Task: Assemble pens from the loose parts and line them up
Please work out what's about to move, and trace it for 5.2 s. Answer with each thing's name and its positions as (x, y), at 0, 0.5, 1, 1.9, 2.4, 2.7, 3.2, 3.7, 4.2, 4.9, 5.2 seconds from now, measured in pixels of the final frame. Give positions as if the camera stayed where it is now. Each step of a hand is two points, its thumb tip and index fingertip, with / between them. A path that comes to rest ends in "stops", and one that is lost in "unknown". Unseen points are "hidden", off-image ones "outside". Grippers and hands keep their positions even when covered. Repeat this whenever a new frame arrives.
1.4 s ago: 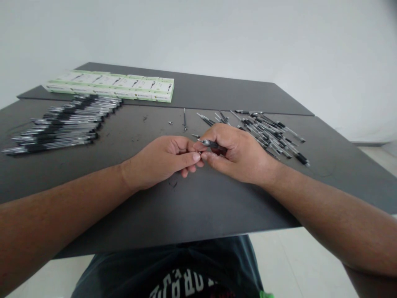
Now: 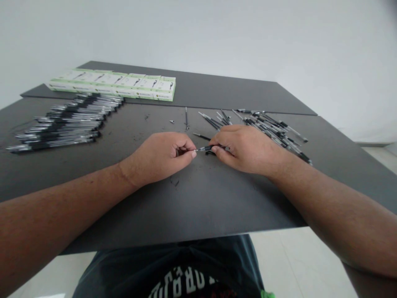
clear pen with black grip: (210, 149) (208, 152) (207, 152) (206, 155) (208, 154) (209, 155) (206, 157) stops
small silver pen tip: (197, 151) (198, 153) (198, 153) (199, 156) stops
right hand: (215, 149)/(212, 150) (212, 153)/(209, 152) (211, 153)/(207, 151) (211, 156)/(211, 157) (211, 159)/(211, 157) (210, 160)/(209, 156) (209, 157)/(212, 161) (210, 162)/(209, 157) (209, 160)/(211, 162) (210, 161)/(210, 163) (208, 162)/(206, 161)

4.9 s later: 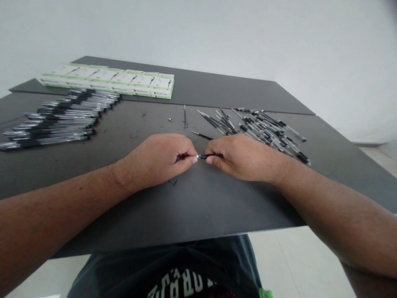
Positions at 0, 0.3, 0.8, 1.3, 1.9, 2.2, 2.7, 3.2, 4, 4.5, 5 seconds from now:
right hand: (208, 160)/(209, 162) (207, 161)/(204, 161) (208, 160)/(204, 160) (208, 161)/(203, 158) (208, 161)/(203, 163) (209, 162)/(203, 158) (209, 160)/(204, 156) (208, 158)/(204, 158) (207, 156)/(202, 157) (207, 158)/(202, 158) (206, 160)/(200, 162)

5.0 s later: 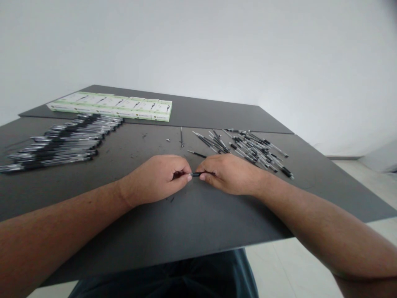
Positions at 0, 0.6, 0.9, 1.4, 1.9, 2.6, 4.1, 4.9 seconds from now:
right hand: (201, 177)/(196, 179) (202, 174)/(195, 171) stops

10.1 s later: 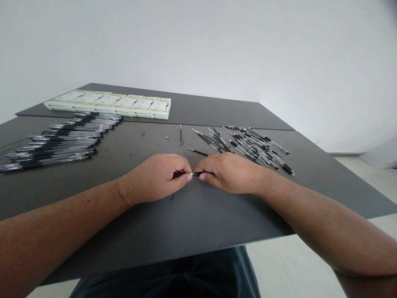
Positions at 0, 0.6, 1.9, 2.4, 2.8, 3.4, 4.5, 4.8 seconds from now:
right hand: (201, 177)/(195, 178) (202, 177)/(193, 174) (202, 178)/(195, 178) (206, 171)/(201, 172) (205, 173)/(201, 174) (205, 171)/(202, 172) (205, 170)/(200, 172) (205, 171)/(200, 170)

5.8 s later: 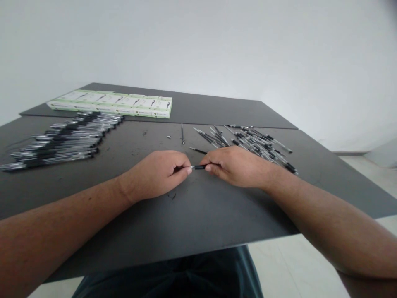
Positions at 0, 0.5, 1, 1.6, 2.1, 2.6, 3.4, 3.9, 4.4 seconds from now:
clear pen with black grip: (201, 167) (202, 167) (201, 168) (202, 167) (202, 167) (202, 168) (198, 169) (228, 135) (254, 130)
left hand: (189, 169)/(186, 175) (189, 170)/(187, 175) (189, 170)/(186, 175) (189, 170)/(185, 175) (189, 170)/(185, 175) (189, 170)/(185, 176) (188, 170)/(184, 173) (184, 165)/(183, 161) (185, 168)/(183, 166)
right hand: (207, 168)/(201, 170) (208, 171)/(200, 168) (207, 169)/(201, 170) (207, 171)/(202, 168) (207, 169)/(200, 169) (206, 172)/(197, 171) (203, 172)/(195, 171) (231, 138)/(225, 135) (250, 138)/(252, 140)

